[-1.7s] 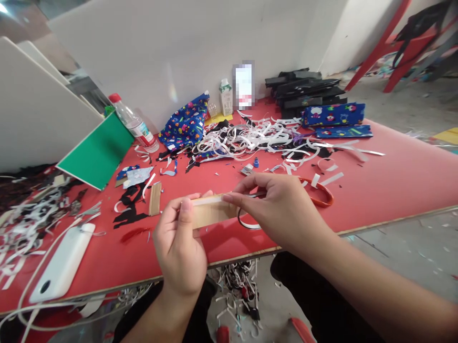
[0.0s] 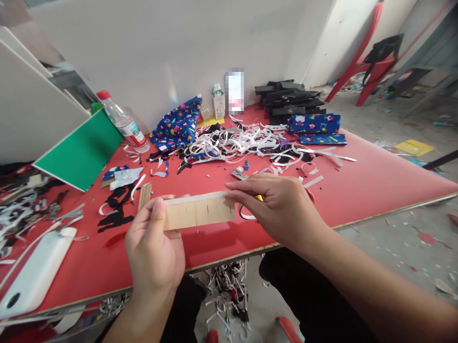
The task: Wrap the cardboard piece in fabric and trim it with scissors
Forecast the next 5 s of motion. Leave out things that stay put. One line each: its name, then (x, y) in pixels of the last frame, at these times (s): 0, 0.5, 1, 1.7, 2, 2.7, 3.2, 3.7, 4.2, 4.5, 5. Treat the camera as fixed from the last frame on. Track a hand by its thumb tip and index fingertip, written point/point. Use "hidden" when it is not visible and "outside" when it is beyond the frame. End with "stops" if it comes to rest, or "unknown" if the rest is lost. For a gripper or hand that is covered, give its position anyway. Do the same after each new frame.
tan cardboard piece: (199, 212) (221, 219) (220, 236) (214, 239) (190, 233) (217, 206) (217, 215) (219, 221) (220, 218) (220, 221) (219, 229)
thin roll of double-sided tape: (249, 209) hidden hidden hidden hidden (239, 232) (241, 237) (238, 235) (244, 231) (242, 237) (239, 236)
left hand: (161, 194)/(171, 197) (219, 222)/(228, 209) (219, 221)/(229, 222) (209, 208)/(216, 226) (179, 194)/(187, 201) (221, 217)/(223, 197) (227, 213)/(239, 202) (216, 210)/(233, 204) (216, 208)/(232, 199) (223, 213)/(242, 209) (214, 213)/(232, 225)
right hand: (226, 192)/(224, 192) (223, 213)/(216, 211) (223, 214)/(226, 218) (221, 220)/(223, 224) (228, 208)/(221, 212) (215, 211)/(216, 215) (216, 210)/(220, 222) (213, 214)/(215, 224) (221, 209)/(221, 215) (217, 215)/(217, 220) (215, 218)/(217, 224)

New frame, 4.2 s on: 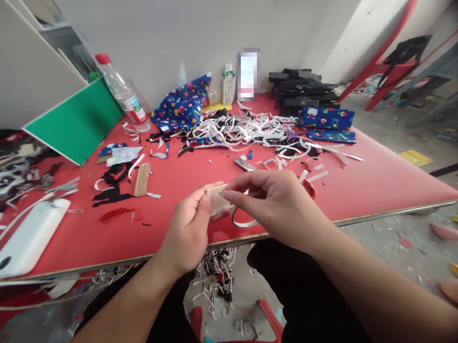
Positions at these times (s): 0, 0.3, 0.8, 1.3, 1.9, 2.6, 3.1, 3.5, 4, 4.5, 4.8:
tan cardboard piece: (220, 200) (220, 203) (218, 211) (220, 203) (218, 207) (213, 196) (213, 198) (210, 198) (221, 209) (219, 210) (200, 201)
thin roll of double-sided tape: (244, 214) (242, 220) (239, 219) (241, 212) (242, 213) (257, 197) (259, 194) (263, 197) (257, 191) (250, 184) (246, 180)
left hand: (217, 189)/(234, 183) (224, 194)/(244, 193) (216, 193)/(232, 208) (210, 190)/(217, 211) (211, 192)/(227, 204) (187, 184)/(195, 202) (184, 192)/(199, 197) (174, 184)/(186, 184) (217, 201)/(228, 204) (218, 200)/(224, 209) (200, 182)/(205, 197)
right hand: (222, 192)/(222, 198) (217, 196)/(217, 202) (216, 199)/(216, 206) (218, 191)/(220, 188) (217, 192)/(225, 202) (231, 181)/(238, 189) (229, 177)/(246, 185) (240, 171)/(245, 182) (228, 191)/(220, 189) (224, 193)/(226, 200) (230, 204)/(223, 211)

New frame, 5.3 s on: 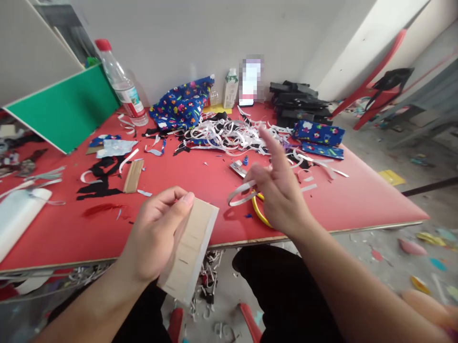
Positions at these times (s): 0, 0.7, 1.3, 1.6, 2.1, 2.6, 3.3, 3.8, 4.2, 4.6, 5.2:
tan cardboard piece: (189, 250) (218, 219) (218, 215) (205, 190) (204, 190) (208, 190) stops
thin roll of double-sided tape: (243, 193) (217, 179) stops
left hand: (197, 194)/(193, 211) (205, 188)/(204, 206) (200, 189)/(211, 215) (203, 188)/(217, 199) (199, 191)/(219, 196) (200, 191)/(220, 199) (196, 196)/(215, 198) (204, 193)/(225, 203) (207, 195)/(229, 204) (208, 193)/(230, 204) (207, 194)/(228, 207)
right hand: (250, 168)/(246, 135) (219, 184)/(215, 177) (216, 191)/(211, 191) (211, 201)/(204, 199) (212, 200)/(203, 201) (212, 199)/(205, 203) (212, 201)/(204, 199) stops

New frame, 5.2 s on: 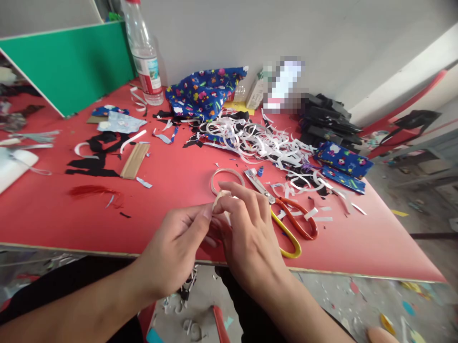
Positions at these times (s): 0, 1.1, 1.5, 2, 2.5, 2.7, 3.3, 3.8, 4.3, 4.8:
tan cardboard piece: (222, 202) (233, 211) (222, 210) (194, 177) (230, 262) (225, 272) (219, 263) (214, 261) (207, 272) (193, 283)
left hand: (221, 205)/(241, 226) (213, 199)/(227, 208) (216, 200)/(227, 213) (173, 171)/(169, 176) (223, 216)/(222, 232) (222, 215)/(226, 230) (218, 211)/(213, 237) (218, 218)/(213, 244) (221, 218)/(213, 244) (222, 224)/(217, 246)
right hand: (225, 214)/(214, 210) (220, 219)/(223, 209) (218, 217)/(215, 221) (333, 174)/(341, 175) (237, 223)/(230, 222) (229, 225)/(218, 225) (221, 220)/(220, 223) (226, 221)/(223, 226) (226, 222)/(227, 228) (223, 229)/(222, 235)

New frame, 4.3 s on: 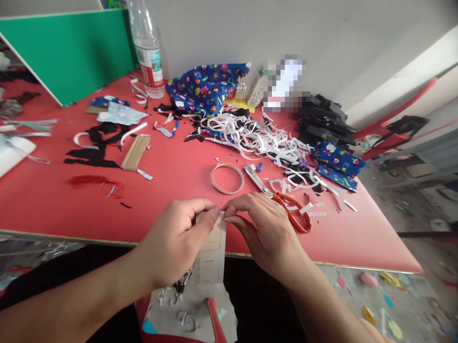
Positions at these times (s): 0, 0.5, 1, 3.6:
tan cardboard piece: (213, 252) (204, 263) (204, 281) (190, 196)
left hand: (223, 208)/(214, 233) (223, 214)/(218, 235) (229, 215)/(217, 234) (160, 205)/(174, 185)
right hand: (227, 213)/(228, 218) (224, 219)/(223, 224) (231, 225)/(222, 230) (227, 157)/(229, 160)

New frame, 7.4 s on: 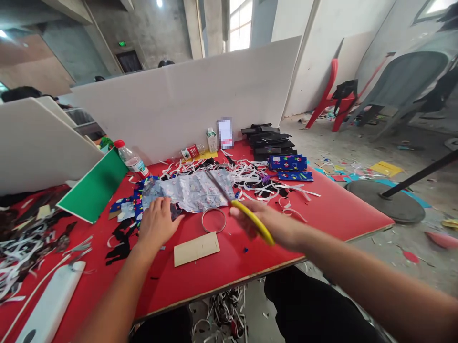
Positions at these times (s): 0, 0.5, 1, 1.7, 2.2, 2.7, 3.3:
red and yellow handled scissors: (240, 207) (191, 250) (190, 241) (184, 246) (182, 235) (183, 227) (190, 210)
blue patterned fabric sheet: (186, 191) (188, 192) (187, 193) (185, 197) (182, 199) stops
left hand: (179, 214)/(173, 201) (171, 204)/(174, 205) (169, 209)/(172, 211) (171, 220)/(177, 222) (173, 224)/(180, 224) (174, 227)/(181, 227) (177, 232)/(189, 229)
right hand: (225, 204)/(234, 218) (194, 223)/(175, 273) (189, 223)/(179, 265) (180, 232)/(177, 264) (178, 224)/(175, 252) (181, 214)/(176, 241) (188, 196)/(186, 220)

